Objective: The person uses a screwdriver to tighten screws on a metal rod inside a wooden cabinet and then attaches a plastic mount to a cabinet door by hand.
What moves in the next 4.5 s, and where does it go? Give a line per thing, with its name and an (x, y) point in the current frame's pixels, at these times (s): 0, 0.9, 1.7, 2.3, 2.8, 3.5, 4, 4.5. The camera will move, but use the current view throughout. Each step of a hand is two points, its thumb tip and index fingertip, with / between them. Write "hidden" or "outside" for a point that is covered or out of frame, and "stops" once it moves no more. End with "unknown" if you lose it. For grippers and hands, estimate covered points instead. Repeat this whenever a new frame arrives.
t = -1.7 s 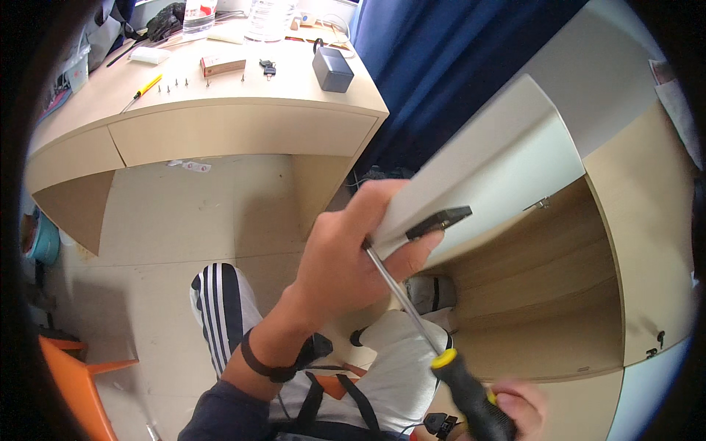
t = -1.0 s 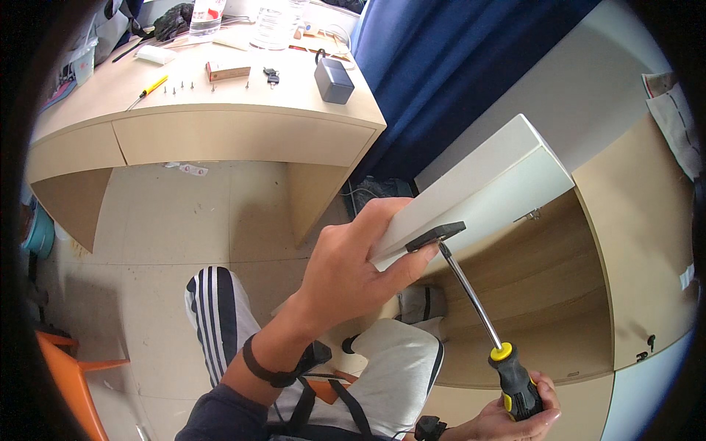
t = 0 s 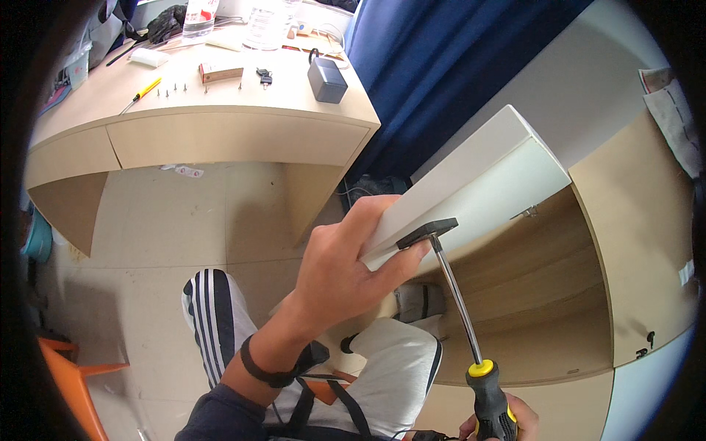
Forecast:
black and yellow screwdriver: (480, 366) (480, 339) (483, 337) (486, 346) (492, 348) (489, 339) (477, 295) (468, 305)
white cabinet door: (480, 198) (473, 187) (474, 187) (475, 188) (479, 188) (474, 187) (466, 177) (468, 178)
small metal screw: (431, 235) (423, 205) (424, 205) (426, 208) (428, 211) (425, 205) hidden hidden
left hand: (421, 249)/(406, 204) (411, 222)/(395, 187) (412, 220)/(394, 185) (415, 224)/(398, 187) (414, 227)/(401, 188) (418, 213)/(401, 174) (389, 179)/(405, 166) (392, 174)/(411, 166)
right hand: outside/(518, 395) (486, 437)/(515, 382) outside/(533, 383) outside/(512, 431) outside outside/(534, 432) (489, 393)/(546, 367) (468, 400)/(511, 409)

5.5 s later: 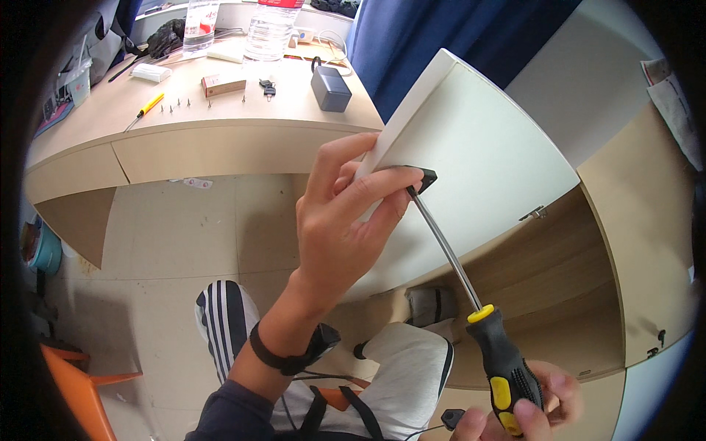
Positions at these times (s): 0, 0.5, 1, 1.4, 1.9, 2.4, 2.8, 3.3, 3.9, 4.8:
black and yellow screwdriver: (480, 313) (522, 334) (516, 337) (507, 338) (395, 372) (416, 329) (440, 302) (439, 294) (434, 307) (484, 387)
white cabinet door: (469, 182) (463, 180) (438, 173) (438, 173) (438, 173) (438, 174) (441, 177) (440, 178) (442, 178) (461, 240)
left hand: (401, 187)/(409, 175) (402, 183)/(407, 178) (228, 105)/(230, 100) (222, 105)/(223, 103) (339, 150)/(326, 105) (391, 192)/(366, 160) (393, 192)/(366, 168) (393, 198)/(365, 173) (396, 205)/(367, 178) (432, 310)/(407, 288)
right hand: (474, 411)/(519, 407) (547, 402)/(555, 389) (538, 378)/(542, 371) (531, 375)/(533, 369) (459, 360)/(439, 354) (437, 366)/(425, 356) (448, 357)/(465, 332) (448, 352)/(463, 324) (448, 362)/(462, 334) (519, 428)/(520, 403)

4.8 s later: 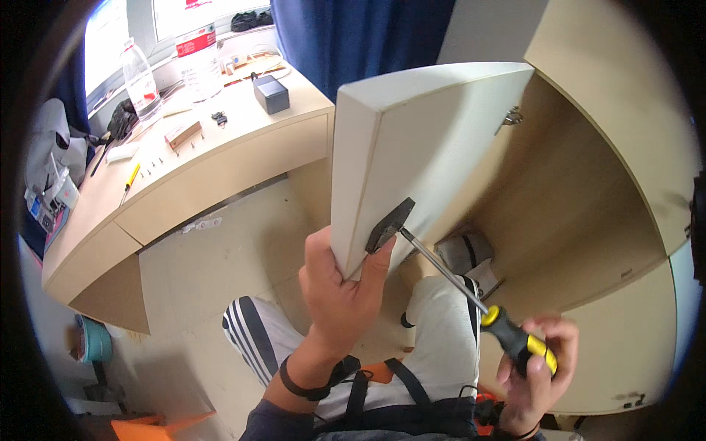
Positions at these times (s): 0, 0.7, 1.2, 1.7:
black and yellow screwdriver: (489, 315) (531, 318) (528, 334) (524, 327)
white cabinet door: (425, 171) (454, 193) (436, 196) (435, 191)
left hand: (392, 244)/(354, 229) (429, 275)/(402, 263) (419, 270)/(386, 264) (413, 269)/(382, 261)
right hand: (541, 360)/(541, 327) (617, 333)/(573, 316) (543, 390)/(564, 360) (554, 392)/(575, 338)

